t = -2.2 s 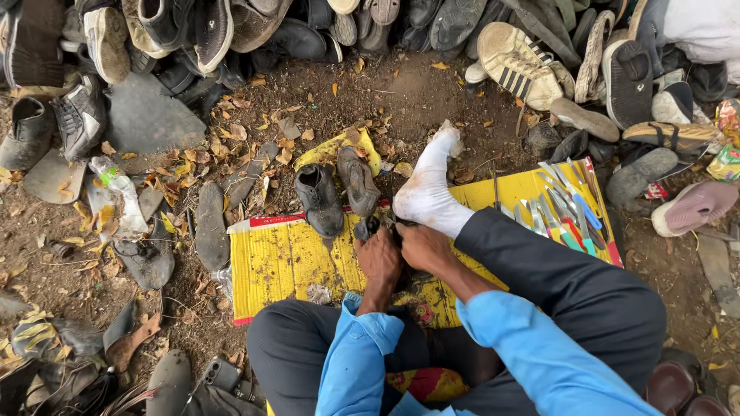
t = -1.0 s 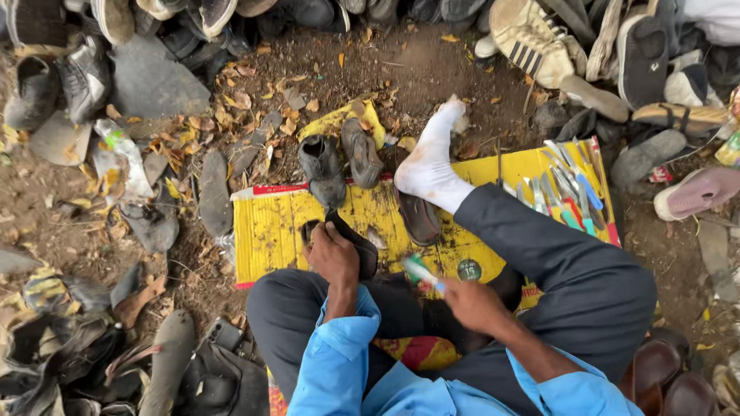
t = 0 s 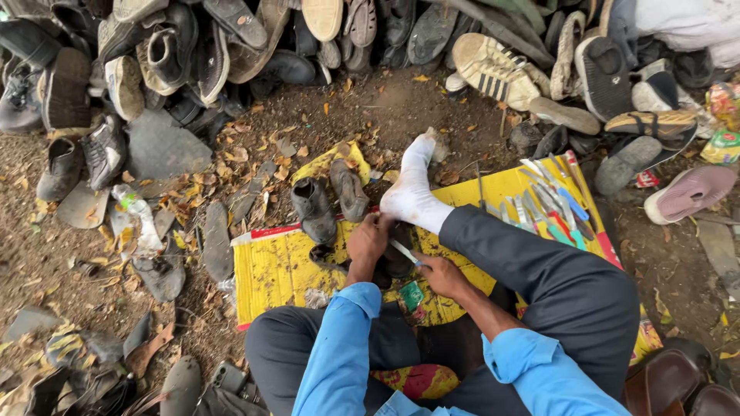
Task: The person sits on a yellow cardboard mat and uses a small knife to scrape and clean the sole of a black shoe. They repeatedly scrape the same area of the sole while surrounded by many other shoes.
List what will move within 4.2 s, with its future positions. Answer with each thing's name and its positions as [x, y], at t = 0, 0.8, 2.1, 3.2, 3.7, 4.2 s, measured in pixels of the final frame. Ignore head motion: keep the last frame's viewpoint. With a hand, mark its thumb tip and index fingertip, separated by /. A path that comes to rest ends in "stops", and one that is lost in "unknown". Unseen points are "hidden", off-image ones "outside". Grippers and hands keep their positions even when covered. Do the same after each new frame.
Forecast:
small blue-handled knife: [408, 255] [418, 241] [408, 265] [419, 266] [379, 263] [379, 265]
dusty black shoe: [314, 210] [314, 210] [327, 226] [381, 241] [369, 244] [369, 244]
left hand: [389, 222]/[381, 220] [267, 371]/[264, 367] [307, 222]/[306, 227] [387, 275]/[385, 266] [371, 273]/[374, 265] [372, 269]/[367, 269]
right hand: [419, 268]/[413, 250] [409, 262]/[418, 261] [407, 280]/[411, 286] [430, 284]/[433, 284] [390, 271]/[391, 268] [390, 277]/[392, 270]

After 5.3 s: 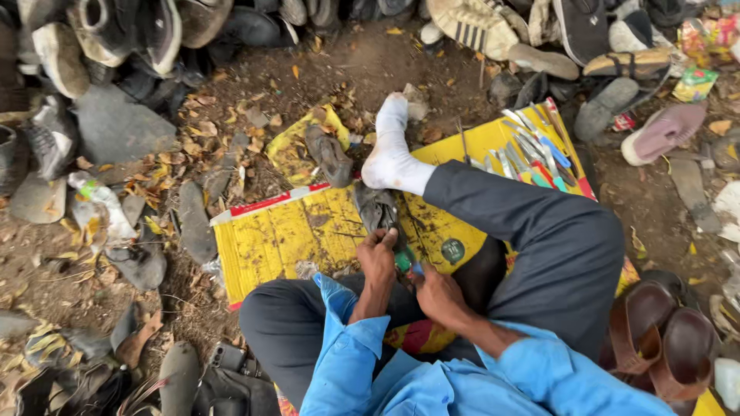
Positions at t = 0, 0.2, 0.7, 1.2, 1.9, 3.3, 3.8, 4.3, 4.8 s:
small blue-handled knife: [414, 263] [411, 250] [418, 261] [414, 264] [405, 242] [380, 229] [374, 238] [380, 248] [403, 227]
dusty black shoe: [377, 211] [380, 213] [387, 209] [388, 212] [389, 210] [353, 190] [356, 190] [357, 193] [363, 199]
left hand: [394, 229]/[394, 233] [394, 231]/[395, 232] [395, 232]/[396, 233] [394, 223]/[398, 219] [400, 238]/[406, 228] [362, 195]/[359, 200] [343, 197]/[344, 199] [359, 214]/[353, 197] [380, 210]/[371, 209]
right hand: [414, 273]/[418, 267] [412, 264]/[417, 258] [420, 272]/[424, 266] [417, 281]/[423, 274] [401, 252]/[405, 248] [384, 242]/[387, 240] [379, 253]/[382, 247] [386, 260]/[389, 255] [414, 242]/[417, 243]

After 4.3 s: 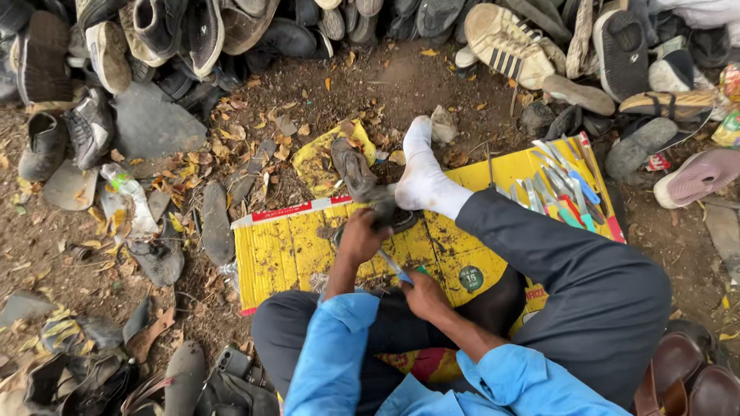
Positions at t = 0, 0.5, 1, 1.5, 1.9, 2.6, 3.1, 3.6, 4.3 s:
small blue-handled knife: [397, 268] [422, 250] [413, 243] [414, 273] [416, 293] [418, 302] [386, 212] [293, 330] [384, 211]
dusty black shoe: [383, 214] [390, 222] [393, 223] [400, 225] [397, 230] [395, 242] stops
black shoe upper scrap: hidden hidden hidden hidden hidden [361, 220] [345, 229] [347, 222] [352, 224]
left hand: [379, 232]/[375, 214] [402, 231]/[392, 229] [400, 231]/[393, 227] [395, 224]/[393, 211] [391, 225]/[395, 230] [381, 223]/[366, 226] [371, 250]/[334, 227] [383, 235]/[370, 214] [380, 223]/[378, 231]
right hand: [402, 282]/[405, 276] [433, 266]/[434, 268] [414, 245]/[418, 250] [412, 279]/[415, 278] [414, 286]/[408, 288] [420, 317]/[420, 319] [404, 231]/[405, 211] [389, 171]/[389, 160] [403, 228]/[397, 222]

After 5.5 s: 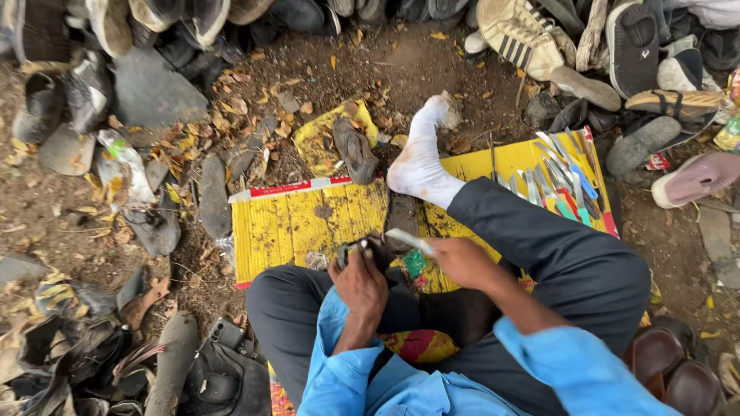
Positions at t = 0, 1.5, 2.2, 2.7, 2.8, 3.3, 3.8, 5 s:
small blue-handled knife: [412, 242] [459, 224] [441, 230] [446, 223] [445, 219] [417, 227] [402, 215] [400, 217]
dusty black shoe: [401, 221] [368, 273] hidden hidden hidden hidden hidden hidden
worn gray-brown shoe: [355, 150] [355, 150] [364, 133] [368, 155] [370, 196] [359, 226] stops
left hand: [368, 251]/[364, 251] [319, 270]/[334, 274] [393, 156]/[356, 143] [378, 184]/[363, 163] [368, 217]/[355, 192] [382, 230]/[367, 213] stops
right hand: [430, 255]/[419, 242] [460, 245]/[461, 228] [444, 248]/[447, 231] [449, 242]/[452, 225] [447, 241]/[449, 224] [428, 246]/[427, 233] [411, 228]/[411, 216] [408, 233]/[408, 220]

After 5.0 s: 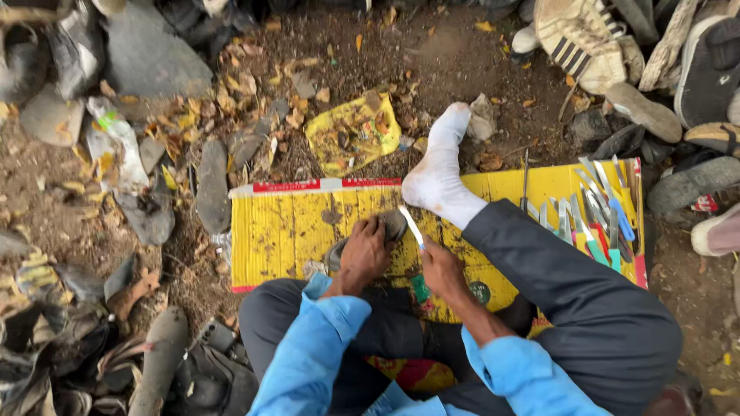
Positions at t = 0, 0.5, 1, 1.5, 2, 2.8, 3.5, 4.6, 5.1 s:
small blue-handled knife: [413, 229] [417, 245] [415, 250] [414, 247] [411, 253] [405, 274] [417, 245] [414, 259] [415, 262]
worn gray-brown shoe: [368, 237] [369, 241] [372, 243] [375, 242] [374, 243] [385, 244] [398, 233] [402, 239] [398, 243]
left hand: [393, 247]/[381, 221] [393, 246]/[382, 224] [394, 245]/[382, 225] [394, 239]/[383, 222] [393, 236]/[382, 224] [402, 236]/[388, 222] [400, 220]/[393, 186] [411, 209]/[388, 185] [402, 208]/[392, 211]
right hand: [420, 248]/[421, 232] [422, 268]/[427, 247] [419, 274]/[424, 255] [419, 270]/[424, 253] [414, 276]/[419, 257] [408, 285]/[406, 269] [419, 252]/[415, 240] [422, 286]/[424, 263] [419, 282]/[423, 262]

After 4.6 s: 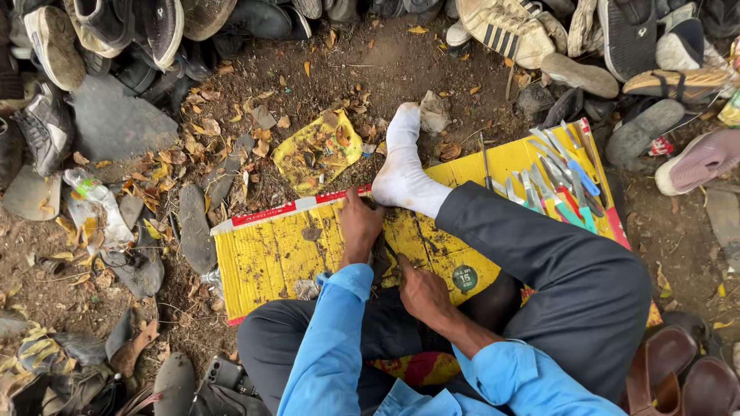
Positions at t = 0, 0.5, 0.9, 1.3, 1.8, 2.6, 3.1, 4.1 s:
small blue-handled knife: [393, 254] [394, 257] [401, 253] [399, 250] [390, 241] [392, 283] [400, 294] [395, 290]
left hand: [382, 208]/[356, 190] [374, 210]/[365, 214] [371, 209]/[365, 213] [370, 207]/[366, 212] [369, 207]/[365, 209] [363, 203]/[360, 192] [382, 256]/[359, 237] [372, 249]/[361, 231]
right hand: [405, 278]/[403, 256] [402, 275]/[403, 255] [405, 272]/[406, 253] [404, 268]/[404, 248] [398, 259]/[393, 239] [396, 292]/[391, 273] [404, 301]/[395, 284] [399, 299]/[392, 282]

